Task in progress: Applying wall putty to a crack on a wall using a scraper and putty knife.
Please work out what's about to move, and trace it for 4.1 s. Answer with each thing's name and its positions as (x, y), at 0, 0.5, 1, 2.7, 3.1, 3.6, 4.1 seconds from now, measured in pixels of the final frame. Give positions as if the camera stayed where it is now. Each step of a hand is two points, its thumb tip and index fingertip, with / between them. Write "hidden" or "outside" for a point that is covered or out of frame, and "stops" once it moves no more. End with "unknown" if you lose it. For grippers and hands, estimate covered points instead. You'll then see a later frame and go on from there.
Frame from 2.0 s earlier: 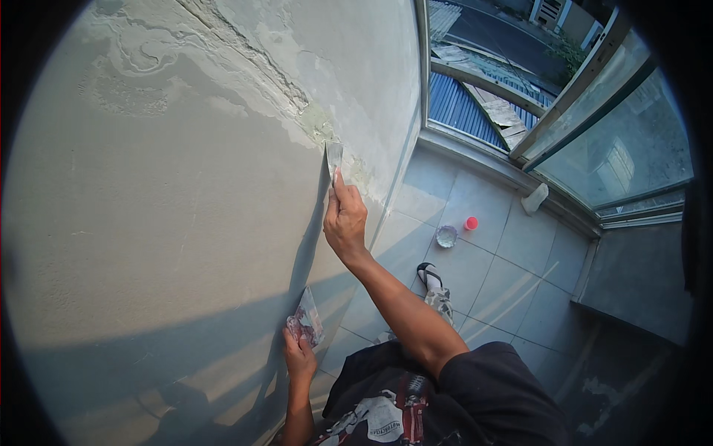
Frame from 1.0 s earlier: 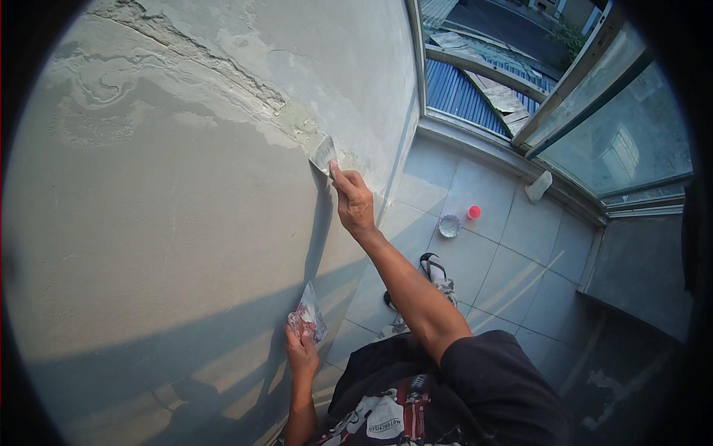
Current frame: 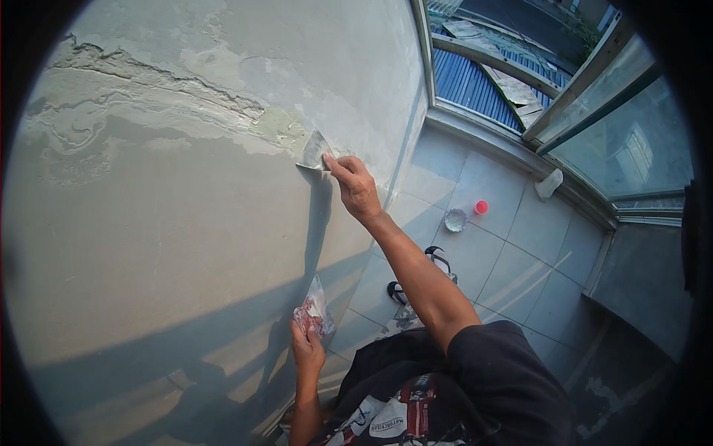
narrow metal putty knife: (324, 159) (320, 157) (301, 150) (443, 255) (486, 263) (410, 295) (409, 280)
wide scraper with red grip: (314, 310) (318, 311) (316, 309) (371, 275) (362, 254) (368, 249) (374, 259)
left hand: (311, 329)/(296, 314) (316, 329)/(299, 315) (315, 329)/(299, 314) (349, 274)/(353, 241) (346, 264)/(340, 233) (343, 264)/(345, 233) (355, 278)/(358, 247)
right hand: (339, 175)/(326, 156) (336, 175)/(323, 154) (322, 165)/(303, 148) (478, 259)/(440, 263) (492, 276)/(477, 258) (423, 296)/(410, 292) (419, 280)/(400, 270)

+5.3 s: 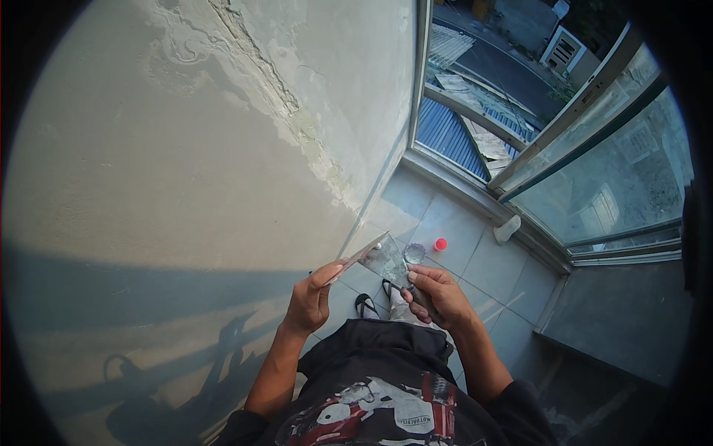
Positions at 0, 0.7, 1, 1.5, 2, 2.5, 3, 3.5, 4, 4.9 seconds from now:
narrow metal putty knife: (401, 277) (350, 187) (320, 171) (306, 152) (319, 157) (317, 163) (311, 175) (327, 170) (329, 165) (319, 162)
wide scraper with red grip: (354, 259) (294, 290) (286, 309) (274, 314) (273, 312) (277, 316) (279, 319) (280, 323) (283, 317) (291, 312)
left hand: (330, 278)/(338, 266) (284, 305)/(281, 290) (276, 322)/(272, 309) (266, 323)/(263, 314) (264, 320)/(261, 310) (268, 324)/(265, 316) (271, 326)/(267, 320) (273, 330)/(266, 322) (275, 325)/(269, 318) (284, 319)/(276, 312)
right hand: (414, 272)/(397, 271) (356, 196)/(347, 185) (318, 188)/(318, 170) (300, 171)/(308, 152) (312, 182)/(318, 161) (313, 185)/(317, 164) (310, 194)/(311, 172) (331, 184)/(327, 166) (337, 179)/(326, 161) (331, 178)/(320, 161)

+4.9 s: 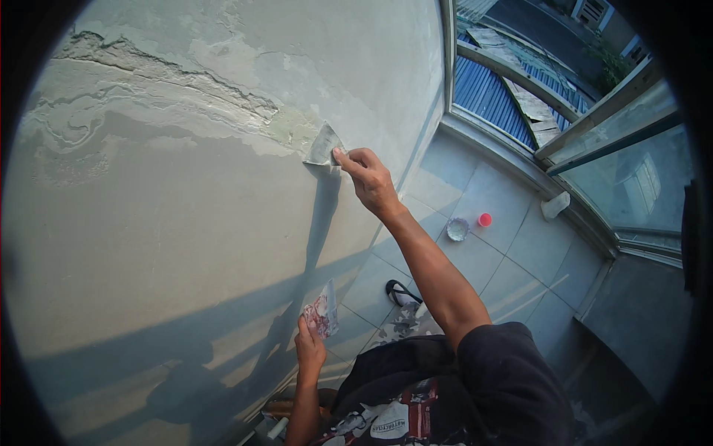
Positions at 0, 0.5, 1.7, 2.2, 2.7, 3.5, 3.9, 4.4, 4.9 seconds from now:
narrow metal putty knife: (334, 154) (335, 164) (392, 266) (422, 274) (494, 234) (470, 249) (463, 238) (459, 234) (460, 233)
wide scraper with red grip: (321, 313) (320, 318) (323, 313) (320, 317) (355, 304) (416, 236) (434, 219) (443, 216) (443, 217)
left hand: (313, 323)/(305, 314) (312, 328)/(304, 319) (306, 325)/(301, 310) (311, 334)/(302, 315) (349, 320)/(340, 304) (415, 238)/(413, 236) (431, 221)/(429, 217) (440, 222)/(437, 216) (440, 224)/(439, 219)
right hand: (351, 169)/(334, 153) (347, 181)/(338, 163) (397, 274)/(387, 265) (431, 277)/(417, 275) (499, 234)/(491, 239) (471, 250)/(474, 246) (461, 239)/(464, 238) (459, 236)/(461, 234) (459, 233)/(459, 233)

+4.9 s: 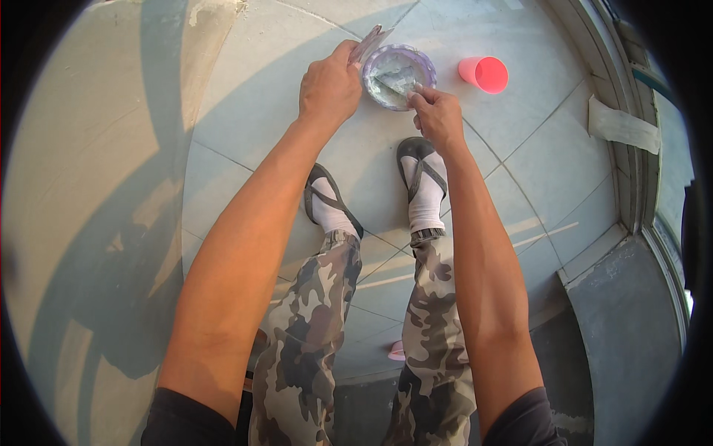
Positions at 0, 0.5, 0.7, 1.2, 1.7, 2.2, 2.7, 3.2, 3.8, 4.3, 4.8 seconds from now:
narrow metal putty knife: (412, 93) (419, 103) (433, 133) hidden hidden hidden hidden hidden hidden hidden hidden
wide scraper with red grip: (369, 46) (321, 69) (318, 100) hidden hidden hidden hidden hidden hidden hidden hidden
left hand: (357, 65)/(354, 50) (316, 78)/(313, 67) (306, 104)/(307, 92) unknown
right hand: (411, 93)/(411, 92) (422, 115)/(423, 97) (436, 148)/(440, 121) unknown

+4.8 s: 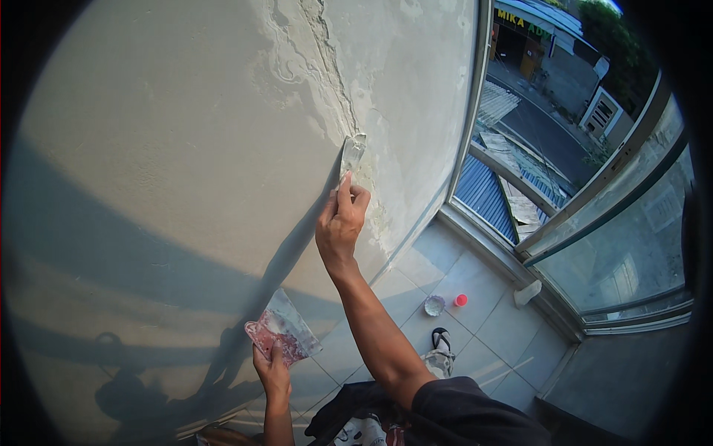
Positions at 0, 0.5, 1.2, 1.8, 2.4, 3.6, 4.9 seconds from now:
narrow metal putty knife: (349, 167) (365, 157) (340, 183) (362, 162) (373, 183) (390, 274) (482, 279)
wide scraper with red grip: (282, 330) (287, 328) (293, 331) (292, 340) (291, 340) (325, 312) (389, 270)
left hand: (278, 343)/(268, 329) (281, 340)/(270, 325) (287, 343)/(275, 327) (287, 353)/(278, 337) (287, 352)/(276, 336) (314, 321)/(311, 302) (385, 281)/(371, 261)
right hand: (334, 194)/(346, 170) (356, 187)/(367, 161) (332, 209)/(340, 184) (368, 179)/(363, 159) (375, 203)/(374, 183) (392, 283)/(395, 265) (486, 294)/(484, 258)

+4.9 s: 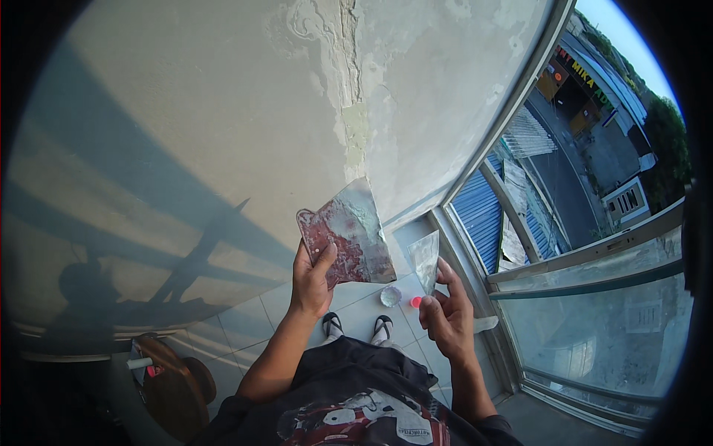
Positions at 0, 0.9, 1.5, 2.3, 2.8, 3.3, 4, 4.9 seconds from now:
narrow metal putty knife: (429, 283) (388, 289) (369, 271) (361, 168) (358, 160) (336, 170) (352, 167) (366, 149)
wide scraper with red grip: (345, 236) (347, 261) (301, 259) (248, 261) (245, 258) (246, 261) (251, 264) (246, 270)
left hand: (336, 244)/(334, 222) (335, 275)/(335, 261) (280, 269)/(297, 258) (237, 269)/(235, 254) (235, 264)/(235, 245) (237, 266)/(240, 251) (240, 271)/(243, 254) (236, 276)/(236, 257)
right hand: (426, 299)/(440, 265) (402, 290)/(391, 306) (380, 273)/(370, 288) (354, 176)/(349, 166) (340, 168)/(356, 156) (322, 184)/(340, 168) (340, 183)/(355, 166) (366, 171)/(369, 151)

